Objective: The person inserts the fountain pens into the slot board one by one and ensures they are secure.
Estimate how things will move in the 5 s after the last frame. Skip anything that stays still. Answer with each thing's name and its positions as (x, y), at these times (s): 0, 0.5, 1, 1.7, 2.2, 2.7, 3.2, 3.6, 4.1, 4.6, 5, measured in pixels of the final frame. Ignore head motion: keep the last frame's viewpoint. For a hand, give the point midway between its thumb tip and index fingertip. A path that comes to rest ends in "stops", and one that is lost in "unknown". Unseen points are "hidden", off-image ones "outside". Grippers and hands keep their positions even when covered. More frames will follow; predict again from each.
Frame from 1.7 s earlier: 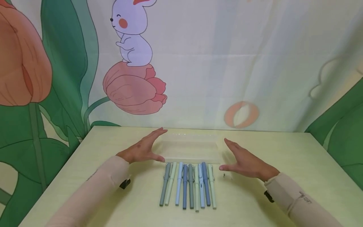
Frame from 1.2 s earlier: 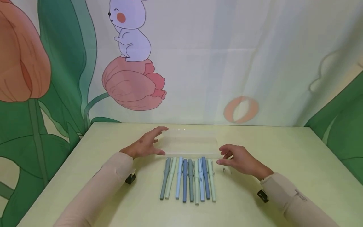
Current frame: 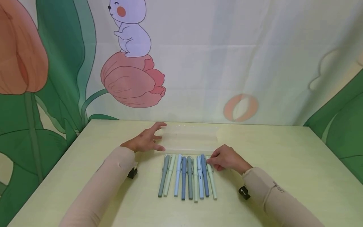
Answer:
pale green fountain pen: (212, 179) (219, 178) (217, 165) (216, 143) (214, 134) (195, 129) (177, 127) (172, 128) (170, 129) stops
right hand: (207, 159) (207, 158) (208, 144) (212, 123) (211, 116) (194, 111) (177, 110) (172, 111) (170, 114) stops

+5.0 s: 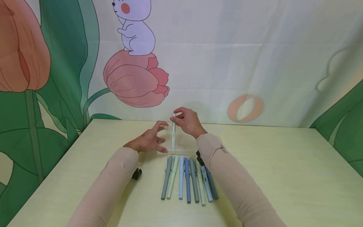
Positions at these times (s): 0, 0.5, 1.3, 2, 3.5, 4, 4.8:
dark blue fountain pen: (212, 181) (212, 181) (212, 181) (212, 181) (218, 180) (217, 178) (209, 166)
right hand: (173, 116) (179, 112) (196, 122) (205, 142) (207, 162) (207, 158) (204, 146)

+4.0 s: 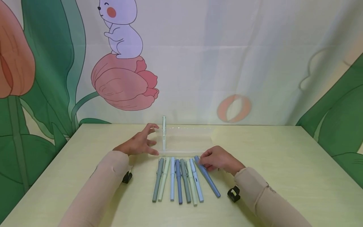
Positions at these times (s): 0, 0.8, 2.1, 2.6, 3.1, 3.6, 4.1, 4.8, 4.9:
dark blue fountain pen: (208, 177) (199, 165) (186, 143) (181, 136) (176, 132) (173, 129) stops
right hand: (198, 158) (194, 146) (184, 127) (179, 119) (174, 115) (172, 113) stops

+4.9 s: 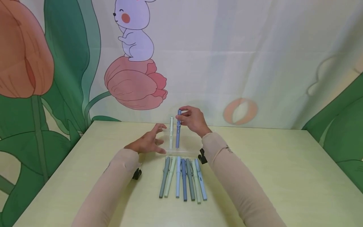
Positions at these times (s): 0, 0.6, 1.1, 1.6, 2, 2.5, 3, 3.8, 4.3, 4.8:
right hand: (178, 114) (178, 116) (176, 119) (176, 120) (176, 120) (176, 120) (176, 120) (186, 119) (190, 129) (195, 142)

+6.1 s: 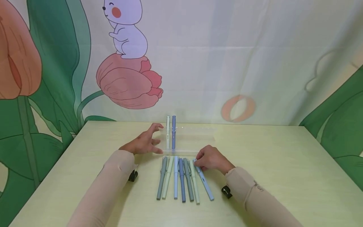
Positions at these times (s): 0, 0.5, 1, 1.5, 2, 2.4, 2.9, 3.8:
light blue fountain pen: (204, 180) (203, 175) (201, 164) (202, 156) (200, 148) (196, 142) (193, 138) (186, 132)
right hand: (195, 159) (194, 154) (195, 143) (197, 135) (196, 128) (194, 122) (191, 119) (186, 113)

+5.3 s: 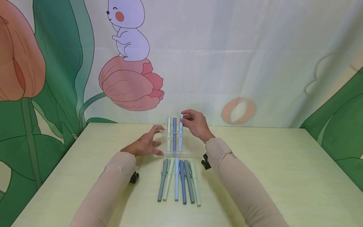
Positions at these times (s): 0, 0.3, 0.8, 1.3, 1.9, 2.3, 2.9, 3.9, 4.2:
right hand: (181, 117) (180, 119) (180, 120) (181, 119) (189, 124) (191, 130) (191, 140) (191, 155) (190, 158)

